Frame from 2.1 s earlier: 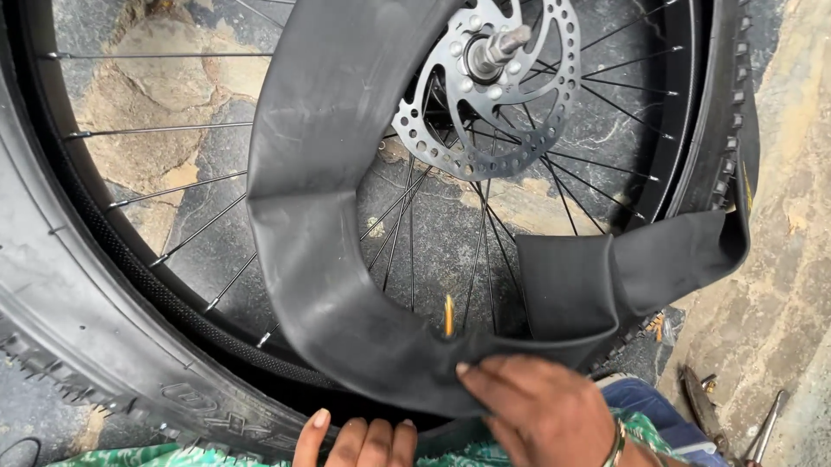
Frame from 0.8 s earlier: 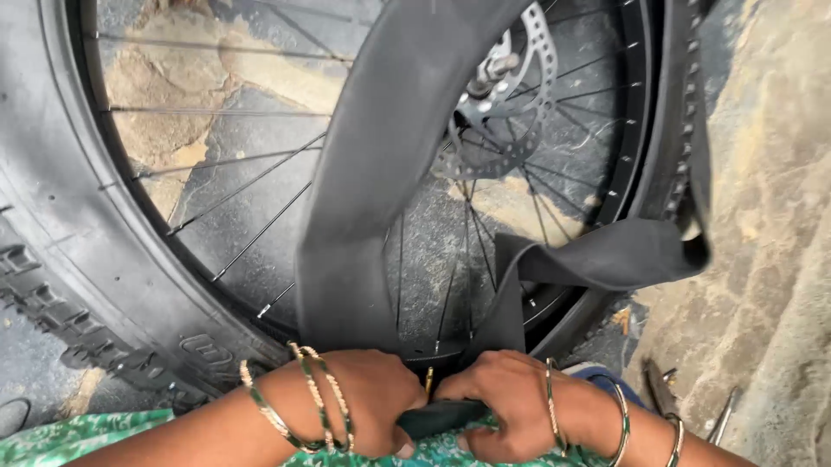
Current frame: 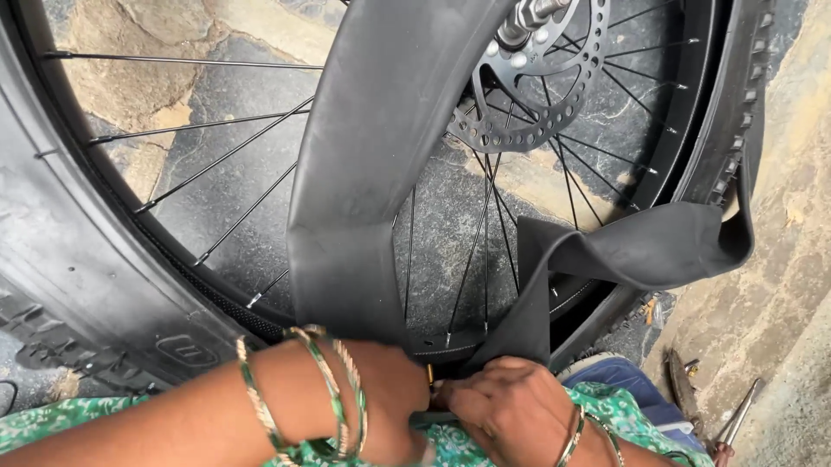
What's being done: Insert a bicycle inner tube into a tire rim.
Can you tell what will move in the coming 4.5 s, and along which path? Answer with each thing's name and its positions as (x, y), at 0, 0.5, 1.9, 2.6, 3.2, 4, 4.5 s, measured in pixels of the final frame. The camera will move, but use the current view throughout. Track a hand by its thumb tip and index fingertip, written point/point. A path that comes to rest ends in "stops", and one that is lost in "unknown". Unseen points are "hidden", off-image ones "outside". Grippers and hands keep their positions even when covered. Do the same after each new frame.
black rubber inner tube: (344, 221) (328, 222) (343, 219) (340, 218) (337, 167) (264, 169) (267, 168)
spoked bicycle wheel with fat tire: (514, 32) (501, 26) (518, 31) (519, 29) (505, 22) stops
left hand: (407, 445)/(392, 427) (407, 373)/(410, 340) (398, 376)/(399, 364) (407, 439)/(398, 413) (303, 351)/(372, 315) (275, 411)/(272, 379) (385, 390)/(292, 389)
right hand: (468, 419)/(452, 403) (466, 426)/(444, 403) (474, 431)/(448, 414) (465, 426)/(453, 406) (464, 423)/(453, 405) (461, 422)/(446, 398) (452, 419)/(441, 400)

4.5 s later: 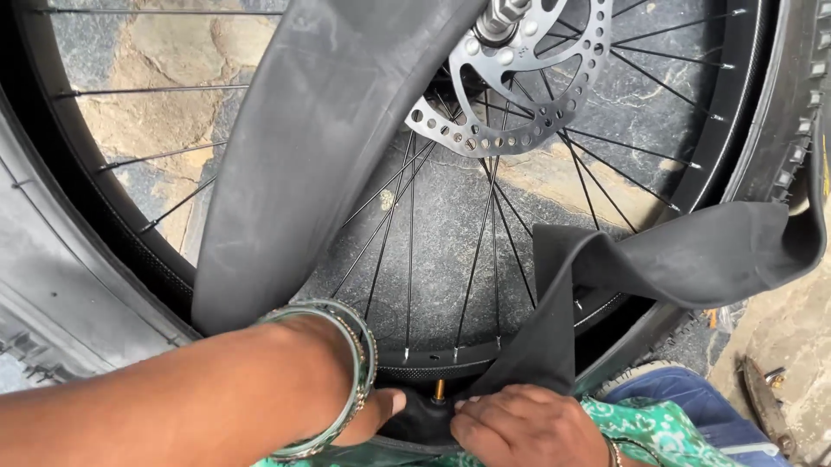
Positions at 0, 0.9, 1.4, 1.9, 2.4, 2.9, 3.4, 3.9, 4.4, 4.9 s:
black rubber inner tube: (279, 201) (266, 205) (269, 212) (268, 204) (257, 203) (260, 214) (256, 204) (280, 205) (245, 196) (238, 196)
spoked bicycle wheel with fat tire: (496, 26) (488, 26) (495, 14) outside (481, 4) (492, 15) (472, 34) (501, 42) (461, 37) (442, 42)
left hand: (400, 417)/(313, 416) (426, 411)/(402, 370) (410, 387)/(390, 354) (355, 312)/(349, 296) (415, 376)/(401, 347) (417, 416)/(407, 374) (411, 412)/(404, 388) (420, 398)/(418, 342) (374, 414)/(377, 369) (363, 408)/(365, 344)
right hand: (479, 443)/(467, 423) (474, 434)/(458, 411) (478, 424)/(460, 404) (500, 420)/(484, 405) (466, 418)/(458, 383) (480, 423)/(477, 408) outside/(477, 450) outside/(439, 441) (447, 452)/(419, 399) (435, 454)/(429, 400)

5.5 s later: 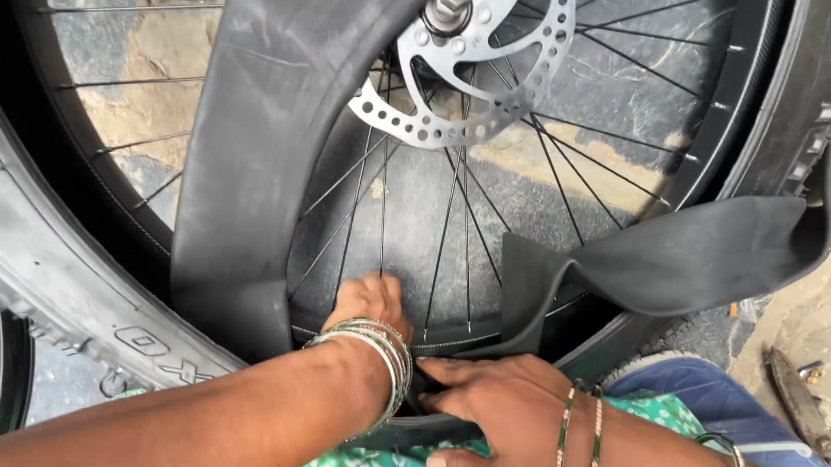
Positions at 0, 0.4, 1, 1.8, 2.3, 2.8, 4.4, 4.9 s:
black rubber inner tube: (244, 195) (242, 189) (234, 182) (254, 180) (244, 188) (246, 187) (330, 140) (326, 133)
spoked bicycle wheel with fat tire: (445, 16) (438, 24) (437, 13) (448, 33) (447, 20) (431, 34) (499, 45) (492, 49)
left hand: (383, 370)/(378, 327) (380, 378)/(370, 343) (380, 366)/(372, 350) (387, 392)/(413, 267) (383, 394)/(414, 267) (387, 370)/(411, 251) (423, 355)/(430, 233) (427, 357)/(422, 230)
right hand: outside/(432, 405) outside/(431, 405) (457, 449)/(423, 423) (450, 422)/(441, 355) (453, 428)/(416, 336) (468, 461)/(412, 385) (741, 336)/(742, 311) (442, 313)/(438, 307)

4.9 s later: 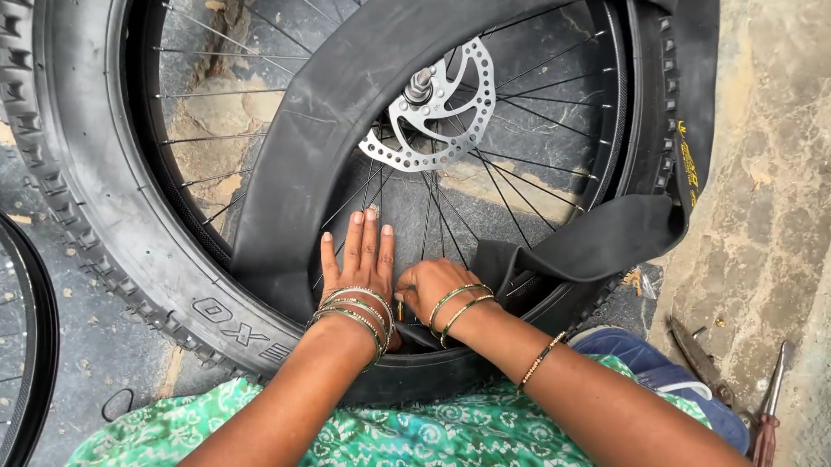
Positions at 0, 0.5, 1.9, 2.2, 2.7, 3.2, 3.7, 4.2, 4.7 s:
black rubber inner tube: (301, 156) (304, 155) (305, 157) (307, 158) (306, 155) (309, 153) (313, 148) (369, 61) (322, 97)
spoked bicycle wheel with fat tire: (419, 91) (424, 86) (425, 87) (425, 88) (426, 90) (424, 93) (428, 90) (405, 80) (404, 78)
left hand: (394, 334)/(382, 228) (392, 337)/(385, 225) (396, 332)/(390, 225) (396, 337)/(391, 225) (394, 336)/(393, 225) (392, 337)/(394, 224) (394, 332)/(396, 225) (375, 322)/(377, 211) (380, 329)/(362, 207)
right hand: (403, 293)/(400, 291) (402, 301)/(401, 302) (398, 304)/(412, 307) (400, 314)/(404, 311) (400, 309)/(408, 309) (397, 310)/(414, 307) (397, 306)/(407, 300) (381, 306)/(397, 296) (703, 343)/(710, 333)

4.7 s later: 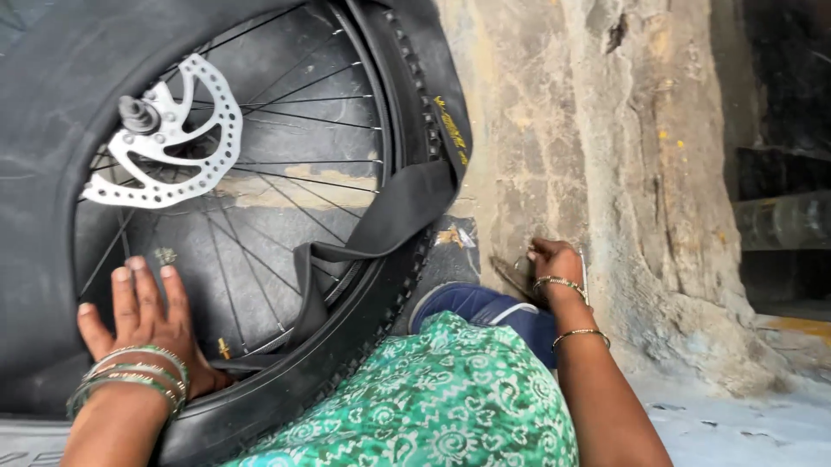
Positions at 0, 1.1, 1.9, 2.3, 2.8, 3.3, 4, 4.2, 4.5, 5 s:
black rubber inner tube: (39, 169) (64, 237) (66, 231) (56, 228) (68, 225) (60, 225) (66, 222) (68, 222) (71, 219) (64, 119)
spoked bicycle wheel with fat tire: (140, 119) (166, 124) (168, 119) (167, 118) (168, 121) (169, 125) (170, 121) (171, 117) (174, 118) (139, 107)
left hand: (236, 377)/(161, 264) (245, 361)/(182, 272) (250, 373)/(187, 268) (250, 372)/(187, 266) unknown
right hand: (533, 252)/(536, 242) (240, 325)/(238, 320) (248, 333)/(261, 328) (241, 332)/(256, 333) (241, 341)/(259, 332) (247, 344)/(262, 333) (251, 343)/(264, 329) (250, 343)/(253, 330) (255, 341)/(258, 326) (224, 344)/(237, 333)

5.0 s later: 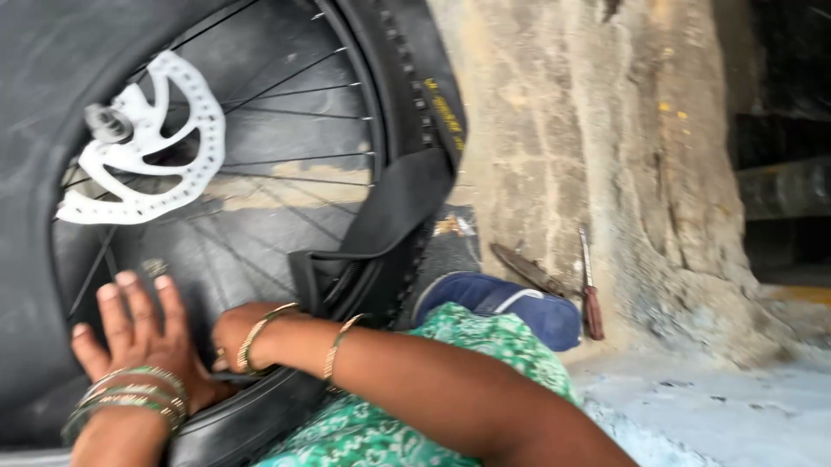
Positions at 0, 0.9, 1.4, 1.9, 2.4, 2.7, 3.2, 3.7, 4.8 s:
black rubber inner tube: (32, 143) (21, 140) (25, 240) (31, 263) (34, 265) stops
spoked bicycle wheel with fat tire: (114, 126) (100, 130) (142, 149) (142, 143) stops
left hand: (236, 380)/(161, 273) (223, 392)/(142, 281) (239, 391)/(162, 294) (244, 391)/(162, 299) (246, 392)/(167, 298) (248, 391)/(168, 299) (248, 394)/(167, 300) stops
right hand: (218, 369)/(230, 356) (528, 267)/(534, 265) (495, 230)/(496, 228) (230, 355)/(231, 349) (223, 361)/(237, 359) (223, 359)/(239, 355) (234, 363)/(238, 370) (237, 329)/(232, 320) (223, 357)/(237, 356)

